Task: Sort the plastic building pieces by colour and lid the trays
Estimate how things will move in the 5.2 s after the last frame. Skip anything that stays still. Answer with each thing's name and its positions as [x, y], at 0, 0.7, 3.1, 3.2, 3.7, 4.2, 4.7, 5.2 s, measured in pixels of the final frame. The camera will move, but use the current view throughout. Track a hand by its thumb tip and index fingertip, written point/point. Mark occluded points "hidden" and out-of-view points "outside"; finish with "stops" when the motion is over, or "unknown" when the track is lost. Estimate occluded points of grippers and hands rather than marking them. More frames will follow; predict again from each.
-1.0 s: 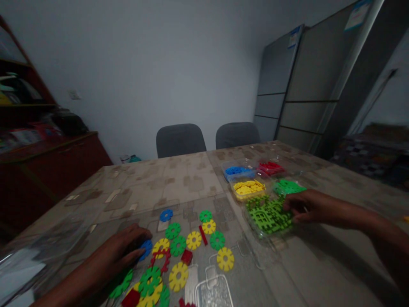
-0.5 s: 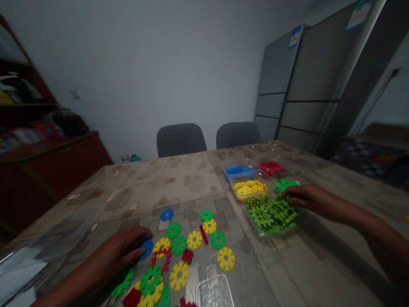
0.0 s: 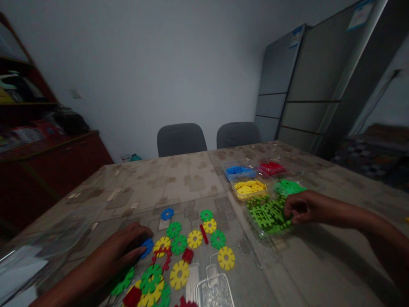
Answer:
left hand: [148, 247]/[153, 241] [145, 247]/[152, 242] [145, 248]/[152, 241] [146, 248]/[152, 242] [146, 248]/[152, 243] [146, 248]/[152, 242] [146, 248]/[153, 245] [141, 263]/[152, 248]
right hand: [291, 222]/[291, 221] [291, 215]/[294, 219] [291, 209]/[297, 216] [293, 205]/[300, 212] [291, 201]/[296, 206] [286, 200]/[294, 204] [273, 197]/[272, 199] [213, 297]/[204, 292]

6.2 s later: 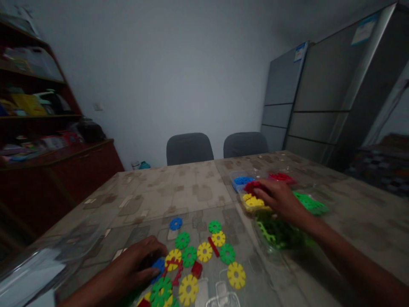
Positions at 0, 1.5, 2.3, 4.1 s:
left hand: [161, 269]/[167, 262] [155, 300]/[178, 268] [160, 294]/[180, 259] [157, 273]/[168, 259]
right hand: [254, 189]/[249, 191] [221, 257]/[212, 256] [210, 274]/[204, 270] [276, 168]/[276, 167]

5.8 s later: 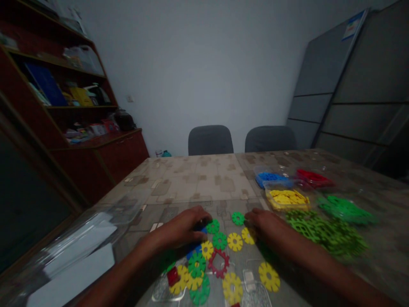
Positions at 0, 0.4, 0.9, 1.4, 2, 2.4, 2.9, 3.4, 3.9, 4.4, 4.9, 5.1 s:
green snowflake disc: [238, 218] [238, 218] [237, 223] [241, 228] [246, 235] [249, 241] [225, 245] [220, 247] [216, 250] [295, 179] [345, 200] hidden
green snowflake disc: [213, 227] [212, 228] [213, 229] [217, 234] [224, 246] [226, 249] [223, 248] [219, 249] [216, 251] [295, 179] [345, 200] hidden
green snowflake disc: [220, 241] [220, 241] [220, 241] [220, 241] [226, 249] [229, 251] [220, 250] [217, 250] [215, 252] [295, 179] [345, 200] hidden
green snowflake disc: [267, 251] [267, 251] [267, 251] [267, 251] [263, 252] [250, 242] [226, 246] [220, 247] [216, 250] [295, 179] [345, 200] hidden
red toothed open frame: [219, 263] [219, 263] [219, 263] [219, 263] [219, 263] [219, 263] [219, 263] [203, 265] [203, 264] stops
left hand: [205, 238]/[212, 225] [207, 236]/[212, 225] [211, 239]/[215, 225] [212, 234]/[216, 230] [224, 262]/[227, 240] [221, 259]/[225, 244] [207, 263]/[214, 245] [197, 262]/[205, 255] [197, 261]/[204, 251] [197, 257]/[203, 249] [199, 256]/[206, 246] [193, 246]/[201, 237]
right hand: [253, 231]/[248, 234] [248, 236]/[243, 228] [240, 231]/[237, 220] [280, 246]/[266, 244] [274, 254]/[255, 238] [257, 246]/[254, 243] [230, 263]/[225, 248] [222, 259]/[222, 246] [218, 265]/[217, 254] [289, 184]/[295, 190] [357, 190]/[364, 199] [349, 183]/[350, 188]

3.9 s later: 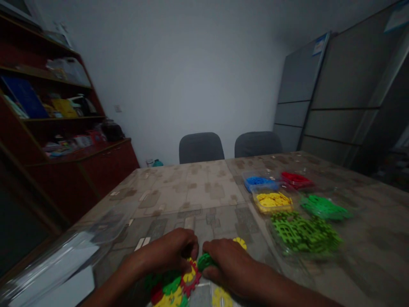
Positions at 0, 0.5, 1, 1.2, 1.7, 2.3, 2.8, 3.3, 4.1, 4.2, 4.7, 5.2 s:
blue snowflake disc: hidden hidden hidden hidden [182, 250] [181, 251] [180, 252] [180, 250] [179, 251] [179, 251] [185, 240] [195, 242]
green snowflake disc: [206, 261] [277, 182] [324, 199] hidden hidden hidden hidden hidden hidden hidden hidden hidden
green snowflake disc: [205, 262] [277, 182] [324, 199] hidden hidden hidden hidden hidden hidden hidden hidden hidden
green snowflake disc: [204, 263] [277, 182] [324, 199] hidden hidden hidden hidden hidden hidden hidden hidden hidden
green snowflake disc: [206, 261] [277, 182] [324, 199] hidden hidden hidden hidden hidden hidden hidden hidden hidden
red toothed open frame: [191, 277] [191, 274] [191, 274] [191, 274] [191, 274] [198, 265] [199, 254] stops
yellow snowflake disc: [222, 298] [222, 298] [222, 298] [222, 298] [222, 298] [222, 298] [227, 306] hidden hidden hidden hidden hidden
red notched bar: hidden hidden hidden hidden outside [216, 287] [213, 289] stops
left hand: [185, 275]/[192, 263] [185, 270]/[192, 261] [187, 268]/[195, 258] [181, 258]/[189, 249] [180, 278]/[189, 254] [189, 276]/[197, 256] [176, 268]/[186, 245] [170, 264]/[184, 244] [168, 265]/[180, 247] [168, 262]/[181, 249] [176, 244]/[181, 242] [190, 244]/[191, 244]
right hand: [207, 277]/[207, 265] [272, 187]/[278, 193] [332, 189]/[339, 197] [324, 183]/[326, 188] outside/[231, 296] [231, 277]/[230, 285] outside/[230, 295] outside outside outside outside unknown

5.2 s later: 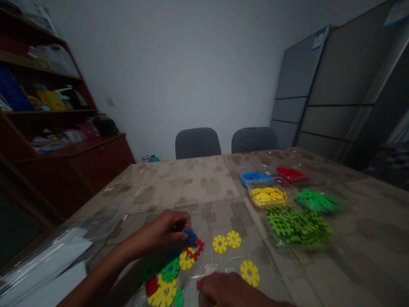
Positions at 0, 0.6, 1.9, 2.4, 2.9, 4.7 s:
blue snowflake disc: [190, 236] [216, 237] hidden hidden [267, 171] hidden
green snowflake disc: [170, 270] [170, 270] [170, 270] [170, 270] [170, 270] [182, 254]
left hand: [185, 238]/[185, 238] [211, 252]/[210, 244] [186, 223]/[191, 224] [189, 227]/[192, 229] [189, 227]/[191, 230] [174, 256]/[181, 242]

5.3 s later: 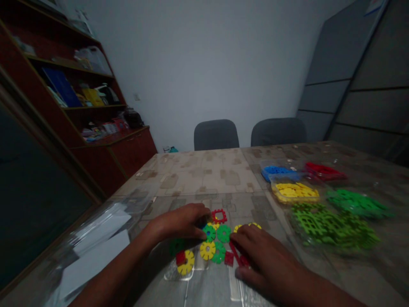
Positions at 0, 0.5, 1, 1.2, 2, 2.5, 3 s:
red notched bar: [243, 258] [246, 248] [246, 241] [245, 240] [247, 241] [249, 241] [247, 238]
thin red stick: [235, 252] [240, 259] [240, 259] [240, 259] [233, 250] [237, 229] [242, 240]
small red square block: [229, 258] [230, 267] [229, 257] [227, 254] [214, 236] [228, 233] [234, 240]
left hand: [204, 238]/[210, 226] [232, 284]/[231, 261] [224, 263]/[230, 264] [223, 256]/[228, 260] [207, 244]/[212, 238] [226, 238]/[222, 233] [237, 248]/[235, 242]
right hand: [242, 270]/[232, 247] [253, 261]/[245, 251] [253, 248]/[245, 244] [251, 250]/[243, 246] [241, 271]/[236, 256] [238, 235]/[239, 239] [241, 235]/[238, 242]

